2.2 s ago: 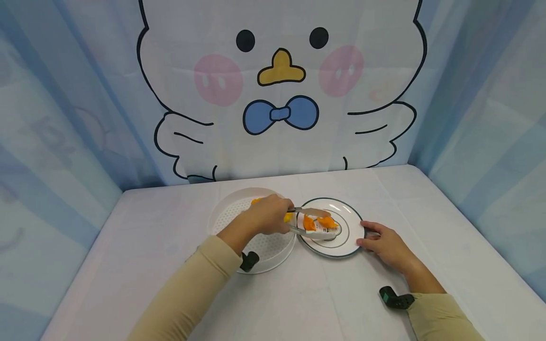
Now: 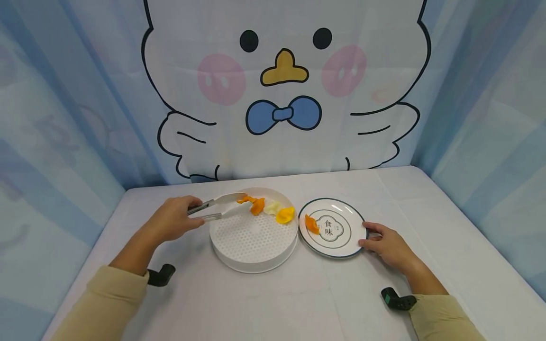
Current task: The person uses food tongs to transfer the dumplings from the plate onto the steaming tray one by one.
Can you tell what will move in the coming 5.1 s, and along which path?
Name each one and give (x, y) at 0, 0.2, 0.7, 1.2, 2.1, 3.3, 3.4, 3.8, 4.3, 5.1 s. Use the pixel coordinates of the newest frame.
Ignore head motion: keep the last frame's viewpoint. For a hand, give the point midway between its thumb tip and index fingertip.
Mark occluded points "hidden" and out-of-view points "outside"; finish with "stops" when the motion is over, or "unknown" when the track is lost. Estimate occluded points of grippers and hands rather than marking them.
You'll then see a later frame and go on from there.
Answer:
metal food tongs: (212, 208) (211, 209) (222, 206) (243, 205) (275, 210) (291, 212) (292, 213) (295, 212) (294, 211) (297, 218)
left hand: (206, 212) (205, 211) (213, 209) (234, 209) (265, 207) (281, 207) (282, 208) (283, 209) (282, 209) (285, 217)

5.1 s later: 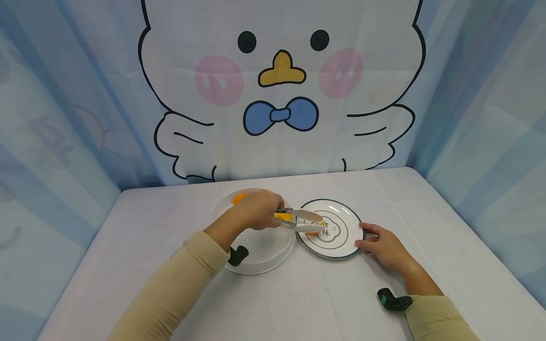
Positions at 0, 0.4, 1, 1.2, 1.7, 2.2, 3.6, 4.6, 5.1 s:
metal food tongs: (294, 219) (296, 219) (285, 209) (278, 205) (243, 201) (216, 211) (210, 217) (230, 214) (260, 225)
orange dumpling: (313, 229) (314, 231) (312, 218) (307, 214) (276, 205) (249, 213) (240, 218) stops
left hand: (282, 217) (284, 217) (274, 208) (267, 206) (234, 203) (208, 212) (202, 218) (222, 217) (252, 231)

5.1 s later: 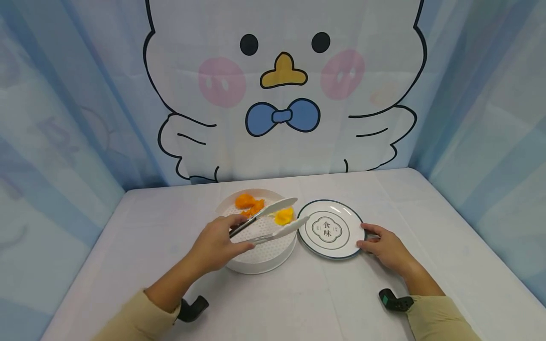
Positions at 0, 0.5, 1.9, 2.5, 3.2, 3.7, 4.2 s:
metal food tongs: (262, 225) (294, 238) (319, 260) (316, 266) (311, 264) stops
left hand: (253, 231) (285, 247) (310, 267) (302, 271) (296, 276) (299, 276) (300, 274)

